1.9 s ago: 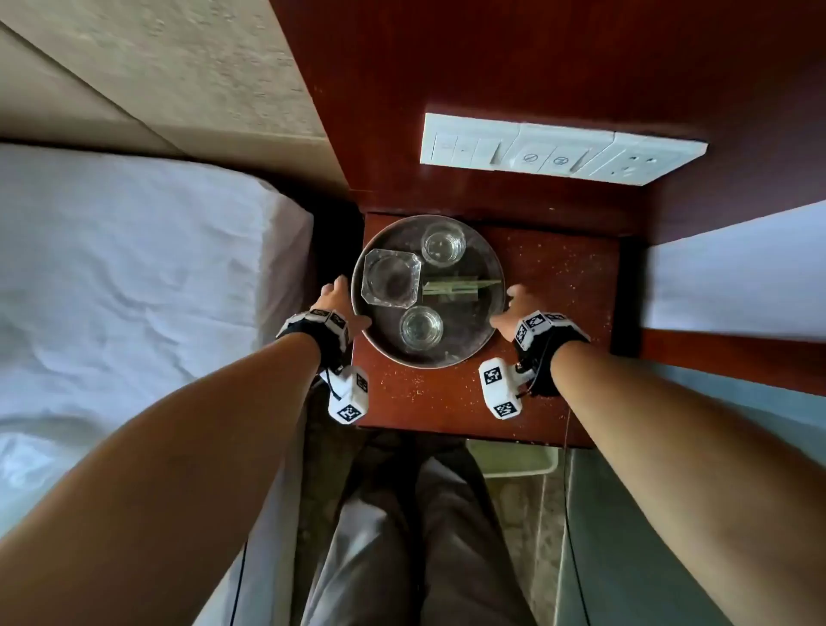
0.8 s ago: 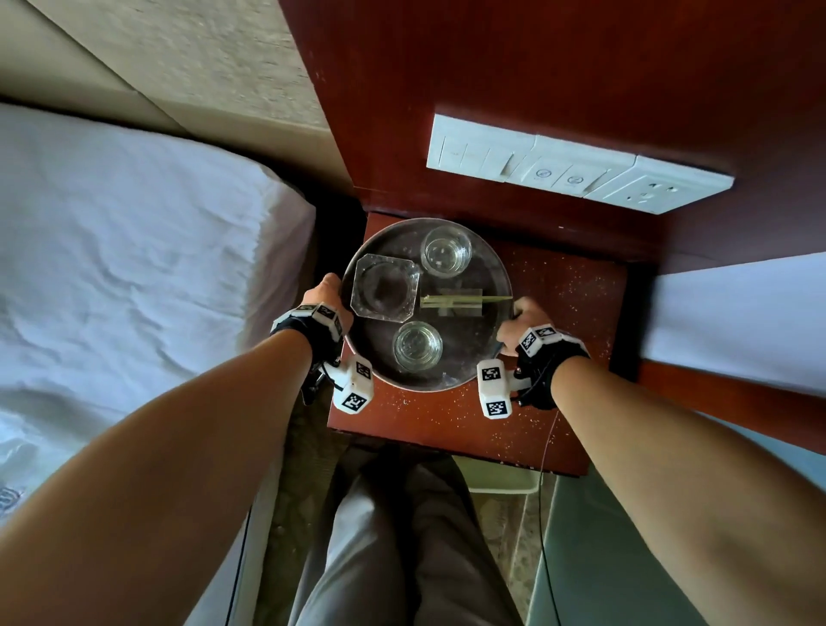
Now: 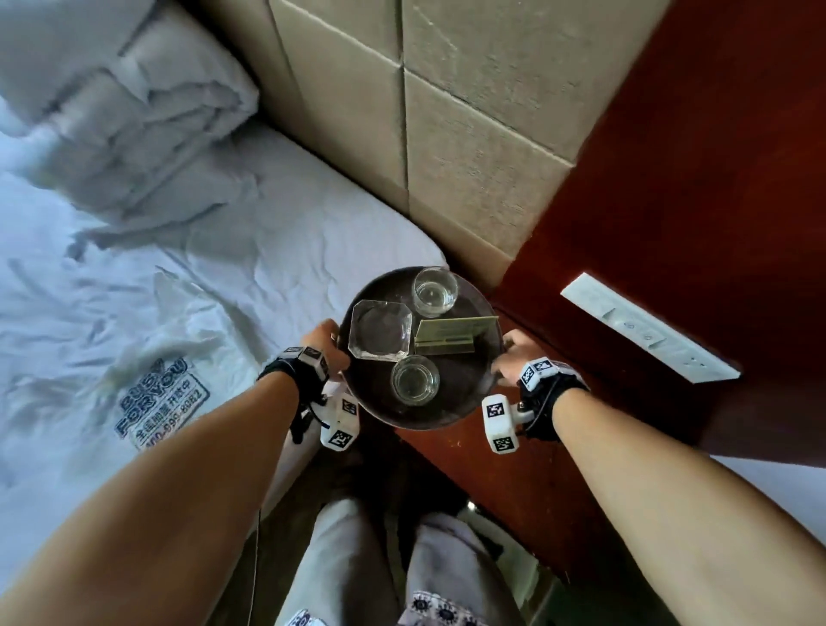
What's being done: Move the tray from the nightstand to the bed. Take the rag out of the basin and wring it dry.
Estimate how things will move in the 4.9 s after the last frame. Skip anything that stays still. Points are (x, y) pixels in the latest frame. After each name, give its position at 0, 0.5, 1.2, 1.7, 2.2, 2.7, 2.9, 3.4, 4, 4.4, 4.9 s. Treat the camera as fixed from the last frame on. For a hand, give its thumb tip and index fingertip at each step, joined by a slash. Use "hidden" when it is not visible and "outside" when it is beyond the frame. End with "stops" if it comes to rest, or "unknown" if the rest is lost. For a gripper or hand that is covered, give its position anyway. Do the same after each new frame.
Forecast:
round metal tray with glassware: (421, 347) (249, 353) (128, 408) (155, 418) (146, 417) (163, 409) stops
left hand: (342, 363)/(343, 343) (181, 406)/(176, 388) (78, 475)/(69, 462) (109, 480)/(104, 472) (102, 466)/(92, 462) (76, 403)/(84, 382) (123, 367)/(125, 342) (324, 403)/(324, 364) (491, 547)/(504, 530) (481, 603)/(490, 572) (471, 580)/(476, 558)
right hand: (496, 371)/(496, 356) (322, 337)/(330, 324) (196, 370)/(193, 361) (208, 380)/(206, 374) (189, 371)/(198, 364) (167, 344)/(163, 338) (199, 333)/(199, 317) (376, 412)/(386, 382) (541, 624)/(545, 597) outside outside/(506, 608)

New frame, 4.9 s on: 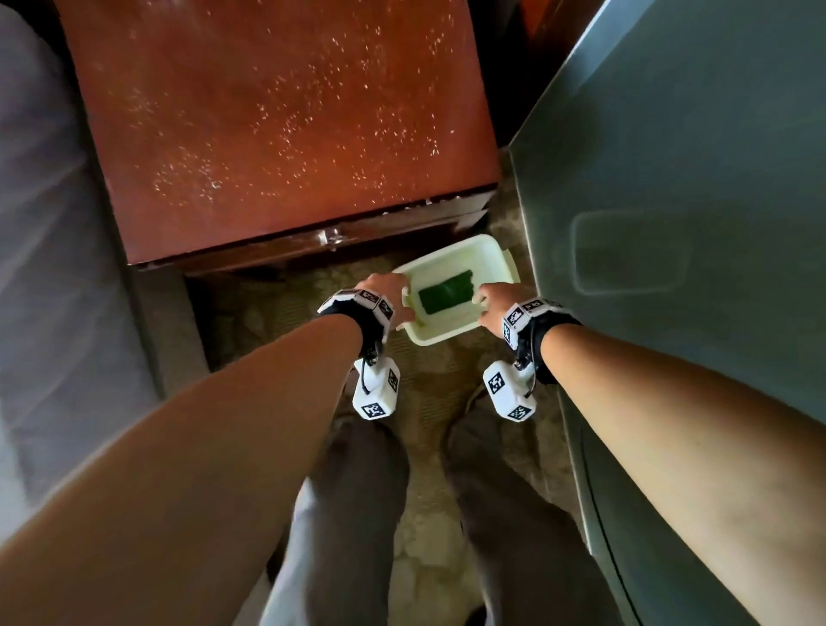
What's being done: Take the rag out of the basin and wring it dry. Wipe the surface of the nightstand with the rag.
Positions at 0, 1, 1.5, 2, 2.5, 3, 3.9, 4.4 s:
green rag: (447, 293) (448, 297) (448, 310) (370, 270) (16, 74) outside outside outside
left hand: (416, 313)/(408, 291) (441, 299)/(429, 298) (427, 299)/(433, 294) (343, 261)/(317, 198) outside/(40, 85) outside outside (298, 9)/outside
right hand: (489, 314)/(478, 299) (455, 290)/(445, 279) (462, 305)/(451, 299) (380, 264)/(359, 237) outside outside outside outside

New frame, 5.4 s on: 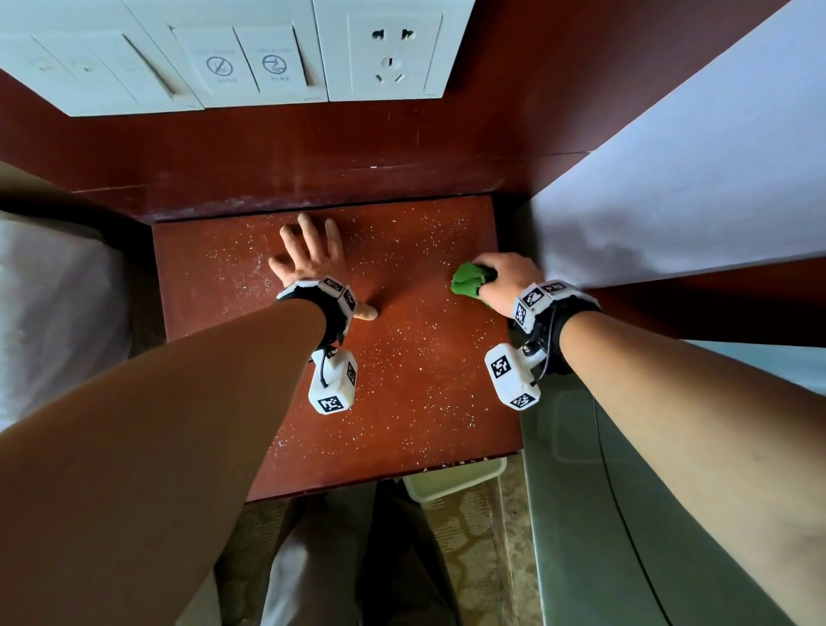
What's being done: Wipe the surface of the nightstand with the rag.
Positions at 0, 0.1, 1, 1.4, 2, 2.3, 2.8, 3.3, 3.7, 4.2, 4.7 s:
green rag: (470, 280) (469, 285) (479, 202) (438, 232) (496, 194) (434, 210) (439, 219) (446, 241) (445, 274) (457, 194) (392, 259)
right hand: (477, 287)/(467, 269) (473, 291)/(467, 275) (488, 219)/(491, 214) (449, 245)/(448, 225) (496, 198)/(502, 198) (437, 222)/(442, 215) (449, 229)/(446, 230) (464, 250)/(450, 226) (457, 281)/(451, 278) (455, 207)/(464, 210) (397, 259)/(399, 264)

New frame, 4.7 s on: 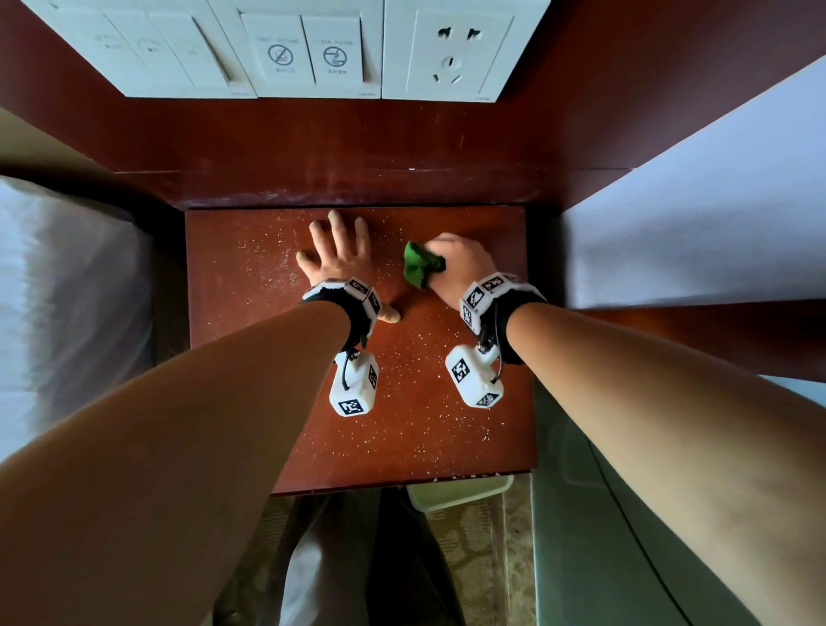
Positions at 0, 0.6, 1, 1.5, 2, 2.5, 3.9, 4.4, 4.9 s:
green rag: (419, 263) (496, 205) (417, 238) (449, 220) (407, 208) (380, 296) (358, 279) (385, 212) (343, 221)
left hand: (400, 323)/(355, 218) (337, 324)/(293, 217) (336, 325)/(295, 217) (337, 324)/(294, 218) (337, 326)/(296, 218) (336, 325)/(295, 217) (331, 319)/(289, 219) (276, 332)/(233, 222) (273, 332)/(232, 222)
right hand: (425, 264)/(426, 268) (494, 219)/(502, 218) (421, 246)/(424, 240) (447, 227)/(453, 233) (413, 222)/(421, 221) (379, 294)/(374, 292) (361, 287)/(375, 295) (387, 228)/(396, 231) (352, 236)/(353, 228)

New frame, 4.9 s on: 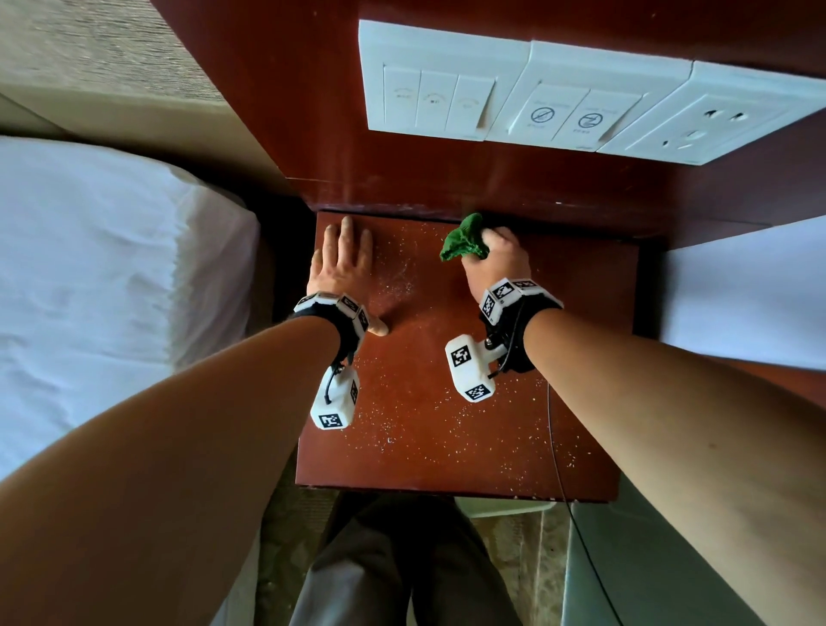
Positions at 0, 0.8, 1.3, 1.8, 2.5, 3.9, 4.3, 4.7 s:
green rag: (465, 239) (480, 235) (407, 265) (429, 263) (380, 247) (359, 301) (381, 242) (362, 219)
left hand: (384, 336)/(360, 228) (385, 335)/(362, 226) (384, 334)/(361, 227) (378, 333)/(348, 225) (356, 339)/(328, 230) (332, 347)/(315, 235) (330, 349)/(304, 245) (334, 347)/(311, 250)
right hand: (472, 255)/(471, 247) (480, 248)/(488, 244) (419, 273)/(416, 275) (431, 274)/(446, 284) (394, 259)/(392, 252) (377, 296)/(365, 300) (386, 259)/(395, 256) (367, 233)/(375, 234)

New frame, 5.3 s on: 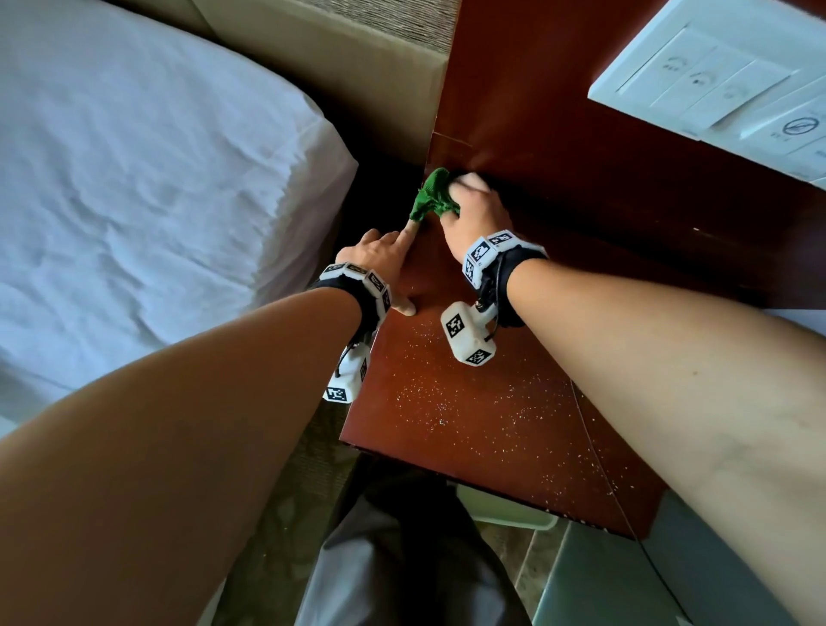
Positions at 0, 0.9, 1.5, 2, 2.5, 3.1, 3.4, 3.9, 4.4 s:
green rag: (434, 196) (476, 222) (419, 337) (543, 262) (476, 329) (508, 258) (444, 302) (499, 331) (679, 361)
left hand: (412, 317)/(411, 219) (392, 338)/(380, 284) (396, 342)/(384, 278) (432, 372)/(440, 263) (430, 380)/(441, 266) (426, 378)/(415, 265) (425, 379)/(415, 265) (438, 379)/(447, 267) (543, 406)/(568, 298)
right hand: (451, 215)/(445, 203) (484, 241)/(483, 234) (435, 333)/(412, 331) (557, 280)/(556, 261) (501, 338)/(483, 328) (520, 275)/(517, 264) (469, 309)/(447, 295) (510, 342)/(505, 341) (684, 378)/(678, 362)

